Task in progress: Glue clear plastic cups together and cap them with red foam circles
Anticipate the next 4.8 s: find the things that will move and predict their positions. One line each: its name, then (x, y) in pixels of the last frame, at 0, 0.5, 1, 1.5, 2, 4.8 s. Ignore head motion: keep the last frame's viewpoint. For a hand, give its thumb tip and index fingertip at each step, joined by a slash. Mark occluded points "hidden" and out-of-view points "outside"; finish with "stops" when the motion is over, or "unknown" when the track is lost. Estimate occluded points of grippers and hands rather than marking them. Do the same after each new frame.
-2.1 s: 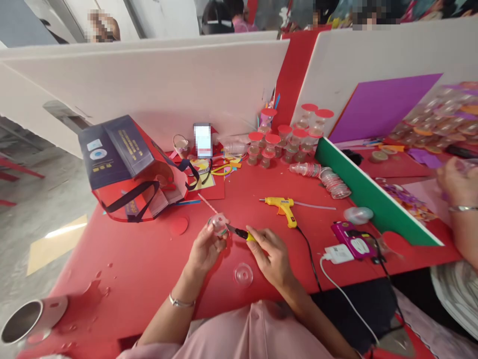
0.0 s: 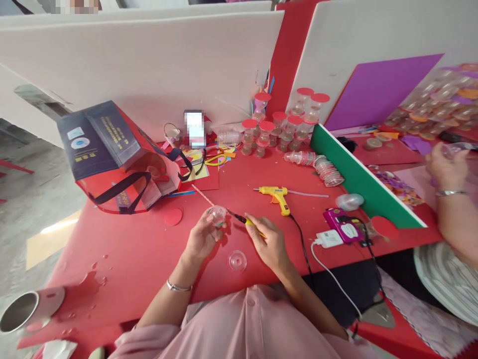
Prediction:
yellow and black utility knife: (248, 223) (242, 225) (243, 224) (242, 224) (255, 215) (251, 222)
right hand: (251, 226)/(247, 214) (245, 229)/(240, 217) (245, 228)/(242, 215) (246, 227)/(241, 215) (256, 220)/(255, 209) (254, 223)/(249, 223)

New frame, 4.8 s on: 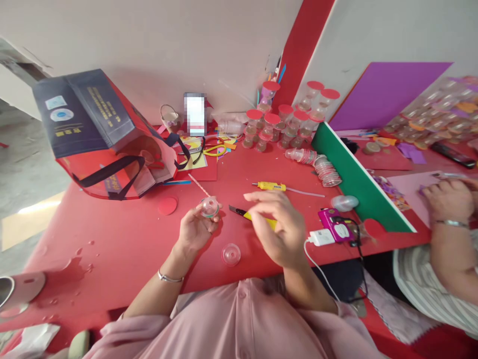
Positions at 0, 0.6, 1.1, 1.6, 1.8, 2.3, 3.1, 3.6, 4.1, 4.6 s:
yellow and black utility knife: (252, 217) (251, 214) (241, 222) (242, 221) (249, 215) (245, 216) (240, 219) (242, 220) (247, 219) (246, 217)
left hand: (203, 206)/(213, 200) (205, 205)/(213, 201) (213, 209)/(219, 204) (213, 209)/(218, 201) (213, 209)/(219, 202) (214, 209)/(219, 202) (213, 209)/(218, 201) stops
right hand: (256, 218)/(249, 218) (255, 221)/(260, 214) (248, 230)/(243, 216) (249, 228)/(246, 214) (252, 227)/(250, 212) (251, 228)/(248, 214) (250, 228)/(246, 214) (250, 229)/(245, 215) (256, 226)/(252, 213) (253, 226)/(249, 213)

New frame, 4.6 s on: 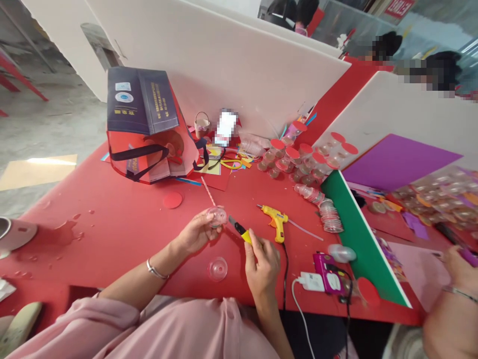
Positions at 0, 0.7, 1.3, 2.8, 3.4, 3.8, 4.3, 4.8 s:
left hand: (214, 216)/(222, 209) (214, 216)/(222, 208) (217, 219)/(219, 204) (215, 215)/(223, 211) (216, 217)/(224, 211) (217, 219)/(222, 210) (221, 221)/(223, 209) (222, 222)/(224, 209)

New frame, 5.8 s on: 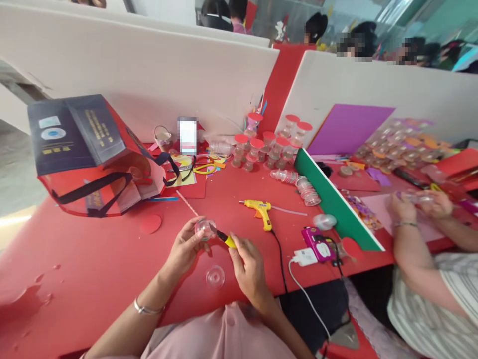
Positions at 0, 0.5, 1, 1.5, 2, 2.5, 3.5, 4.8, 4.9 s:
clear plastic dome cup: (205, 231) (203, 233) (199, 233) (196, 233) (194, 233) (194, 234) (200, 233) (186, 213) (184, 212)
yellow and black utility knife: (228, 240) (226, 241) (223, 245) (220, 245) (219, 245) (218, 244) (222, 242) (209, 219) (207, 217)
left hand: (204, 231)/(204, 219) (204, 234)/(203, 223) (203, 233)/(198, 227) (204, 238)/(199, 226) (202, 240)/(198, 226) (202, 237)/(197, 227) (208, 235)/(201, 227) (191, 214)/(191, 203) (189, 213)/(189, 204)
right hand: (234, 249)/(230, 234) (232, 250)/(228, 234) (228, 252)/(224, 237) (227, 252)/(221, 237) (225, 254)/(220, 237) (224, 252)/(220, 236) (228, 250)/(224, 235) (213, 225)/(211, 210) (211, 223)/(210, 209)

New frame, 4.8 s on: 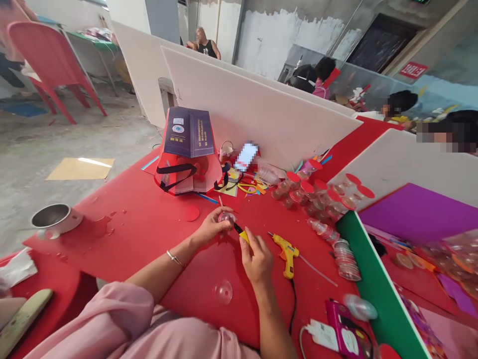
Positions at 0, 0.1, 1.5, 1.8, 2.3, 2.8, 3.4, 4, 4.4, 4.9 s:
left hand: (232, 222)/(231, 212) (231, 220)/(230, 212) (234, 229)/(227, 216) (234, 229)/(227, 216) (235, 229)/(229, 220) (234, 229)/(229, 220) stops

